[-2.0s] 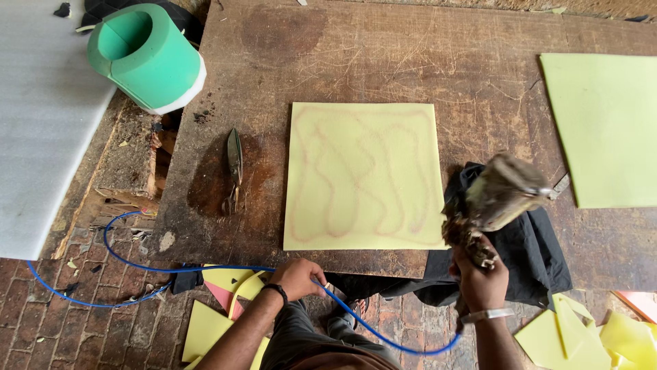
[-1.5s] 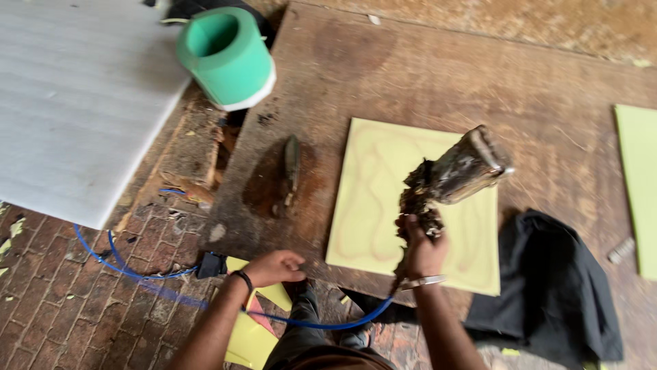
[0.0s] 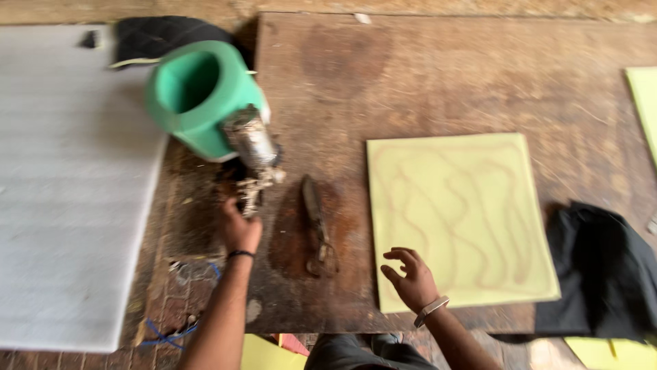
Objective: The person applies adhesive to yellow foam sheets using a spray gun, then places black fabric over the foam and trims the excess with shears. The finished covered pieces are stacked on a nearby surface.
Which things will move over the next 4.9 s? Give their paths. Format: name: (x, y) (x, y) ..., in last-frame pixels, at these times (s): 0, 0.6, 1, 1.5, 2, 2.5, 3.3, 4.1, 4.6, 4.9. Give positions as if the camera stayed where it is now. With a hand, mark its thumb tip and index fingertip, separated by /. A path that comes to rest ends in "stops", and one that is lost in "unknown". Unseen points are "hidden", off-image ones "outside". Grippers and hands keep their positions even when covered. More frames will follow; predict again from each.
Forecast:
metal spray gun: (253, 162) (222, 172) stops
blue air hose: (180, 327) (142, 347) stops
black fabric sheet: (601, 272) (601, 272) outside outside outside outside outside (477, 364) (497, 310) (463, 255)
left hand: (251, 220)/(231, 201) (397, 290)/(398, 276) (583, 366)/(568, 324) (621, 359)/(611, 345) outside outside outside outside (405, 363)/(396, 360) (346, 218)/(342, 213)
right hand: (383, 268)/(386, 257) (618, 326)/(642, 317) outside outside outside outside outside outside outside outside

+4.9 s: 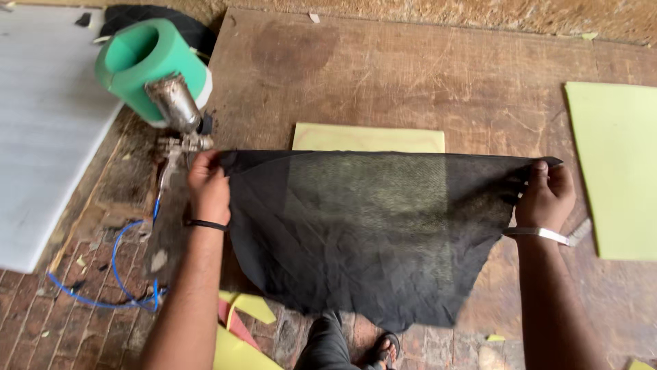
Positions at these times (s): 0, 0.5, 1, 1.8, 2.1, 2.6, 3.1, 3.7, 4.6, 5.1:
black fabric sheet: (370, 231) (368, 218) (364, 227) (364, 227) (364, 227) (364, 227) (341, 229) (350, 229) (374, 229) (374, 229)
left hand: (231, 159)/(225, 153) (273, 128)/(267, 132) (346, 151)/(347, 133) (324, 167)/(317, 141) (352, 212)/(346, 185) (271, 279)/(250, 257) (213, 308)/(212, 287) (421, 329)/(431, 293) (325, 292)/(306, 260) (360, 215)/(359, 188)
right hand: (540, 159)/(533, 165) (461, 133)/(468, 140) (334, 162)/(332, 141) (414, 161)/(448, 147) (362, 217)/(383, 192) (398, 272)/(424, 249) (435, 355)/(442, 354) (459, 354)/(475, 340) (423, 283)/(457, 259) (361, 233)/(374, 205)

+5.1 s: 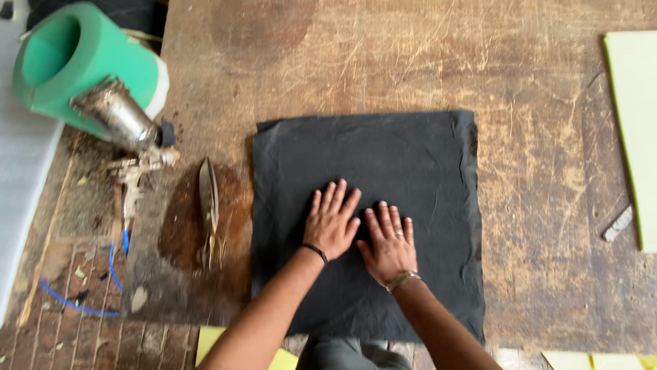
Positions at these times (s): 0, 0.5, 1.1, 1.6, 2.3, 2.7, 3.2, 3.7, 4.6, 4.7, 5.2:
black fabric sheet: (366, 221) (366, 221) (366, 221) (366, 221) (366, 221) (366, 221) (366, 221) (366, 221) (384, 264) (385, 264) (389, 267)
large metal shears: (208, 213) (208, 213) (208, 213) (208, 213) (208, 213) (232, 211) (387, 295) (540, 339) (507, 329) (497, 331) (372, 366)
left hand: (357, 219)/(353, 187) (334, 138)/(326, 107) (334, 132)/(321, 105) (335, 321)/(314, 288) (234, 263)/(212, 249) (232, 242)/(225, 229) (416, 312)/(417, 322) outside/(487, 366) outside outside outside
right hand: (360, 240)/(372, 206) (407, 117)/(444, 92) (437, 265)/(479, 246) (442, 302)/(483, 279) (298, 315)/(291, 280) (304, 299)/(298, 280) outside/(429, 364) outside outside/(568, 362) outside/(557, 365) outside

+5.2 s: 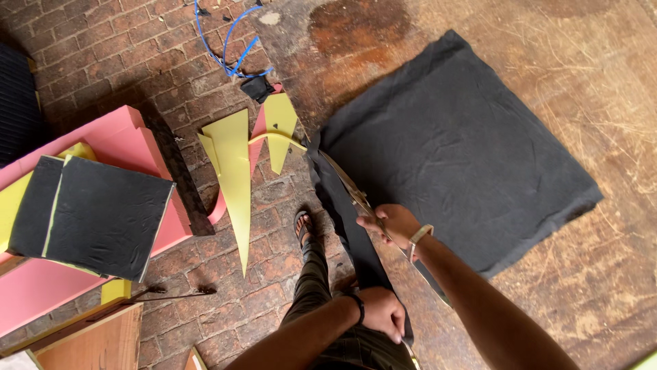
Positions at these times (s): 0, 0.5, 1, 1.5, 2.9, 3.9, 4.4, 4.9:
black fabric sheet: (457, 159) (450, 166) (483, 176) (516, 214) (466, 270) (473, 277) (417, 205) (425, 197)
large metal shears: (357, 197) (353, 205) (390, 257) (403, 306) (372, 267) (352, 304) (360, 310) (368, 316)
black fabric strip: (354, 242) (317, 218) (367, 227) hidden hidden hidden hidden hidden
left hand: (396, 343)/(398, 335) (292, 232)/(284, 220) (376, 172)/(374, 145) (412, 221)/(396, 188) (322, 345)/(324, 327) (398, 209)/(383, 212) (332, 244)/(331, 230) (339, 247)/(336, 247)
right hand: (356, 220)/(377, 230) (355, 233)/(365, 245) (370, 282)/(366, 295) (377, 330)/(369, 337) (360, 290)/(360, 306) (351, 306)/(350, 314) (362, 272)/(365, 279) (355, 351)/(361, 358)

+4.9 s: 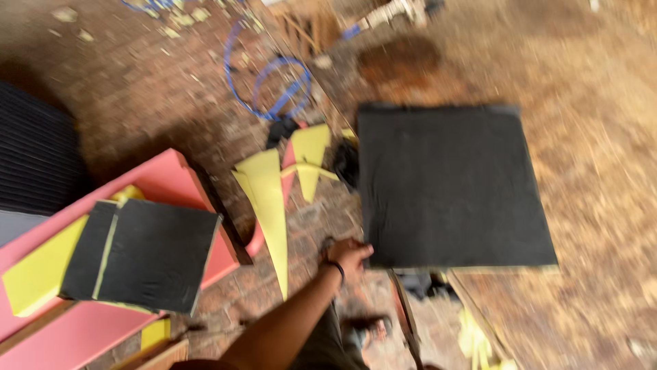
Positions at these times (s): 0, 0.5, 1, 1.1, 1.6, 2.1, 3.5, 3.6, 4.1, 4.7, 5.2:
black fabric sheet: (450, 187) (448, 178) (441, 192) (443, 192) (450, 201) (450, 201) (456, 160) (456, 162) (448, 172) (442, 188) (442, 188)
large metal shears: (407, 319) (388, 311) (385, 285) (383, 268) (351, 205) (362, 245) (396, 305) (393, 305) (383, 279) (364, 207) (361, 208)
black fabric strip: hidden hidden hidden hidden (375, 280) (314, 223) hidden hidden hidden hidden hidden
black fabric strip: hidden hidden hidden hidden hidden hidden hidden hidden hidden (374, 265) (359, 270)
left hand: (371, 250)/(367, 252) (371, 253)/(369, 254) (373, 289)/(371, 289) (377, 304)/(371, 302) (383, 344)/(374, 339) (310, 241)/(311, 223) (371, 250)/(370, 251) (372, 253)/(372, 254) (367, 283)/(358, 282) (373, 341)/(364, 334) (343, 253)/(339, 238)
right hand: (402, 355)/(408, 363) (392, 358)/(393, 363) (386, 314)/(387, 327) (384, 297)/(385, 309) (349, 233)/(362, 245) (370, 276)/(376, 286) (401, 349)/(404, 356) (393, 342)/(394, 348) (381, 308)/(381, 319) (363, 229)/(374, 243) (367, 230)/(377, 243)

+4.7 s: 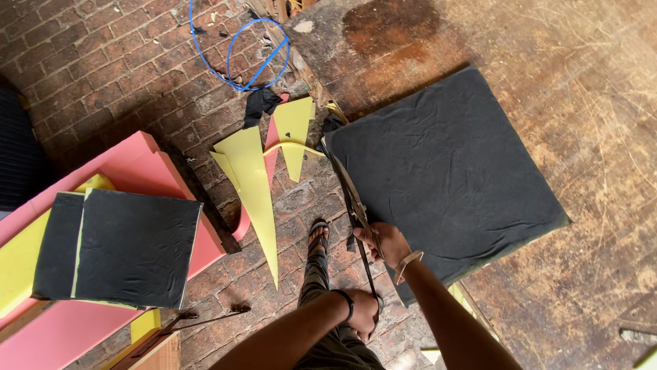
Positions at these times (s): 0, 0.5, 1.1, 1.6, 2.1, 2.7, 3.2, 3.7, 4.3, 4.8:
black fabric sheet: (447, 183) (447, 183) (447, 183) (447, 183) (447, 183) (427, 141) (425, 138) (397, 139) (153, 237) (160, 244)
large metal shears: (356, 206) (353, 206) (332, 182) (320, 174) (336, 211) (473, 279) (440, 262) (508, 273) hidden hidden
black fabric strip: (364, 262) (349, 266) hidden hidden hidden hidden hidden hidden hidden hidden
left hand: (363, 341)/(354, 333) (333, 249)/(328, 232) (314, 158)/(312, 159) (308, 150)/(300, 145) (311, 163)/(308, 158) (363, 207)/(363, 209) (323, 248)/(316, 248) (342, 191)/(333, 195) (176, 270)/(185, 266) (194, 357)/(210, 345)
right hand: (355, 229)/(366, 243) (359, 229)/(369, 243) (333, 200)/(339, 218) (319, 193)/(326, 212) (341, 240)/(344, 251) (459, 307)/(453, 317) (442, 299)/(440, 306) (488, 291)/(490, 303) (395, 240)/(406, 246) (357, 211)/(370, 211)

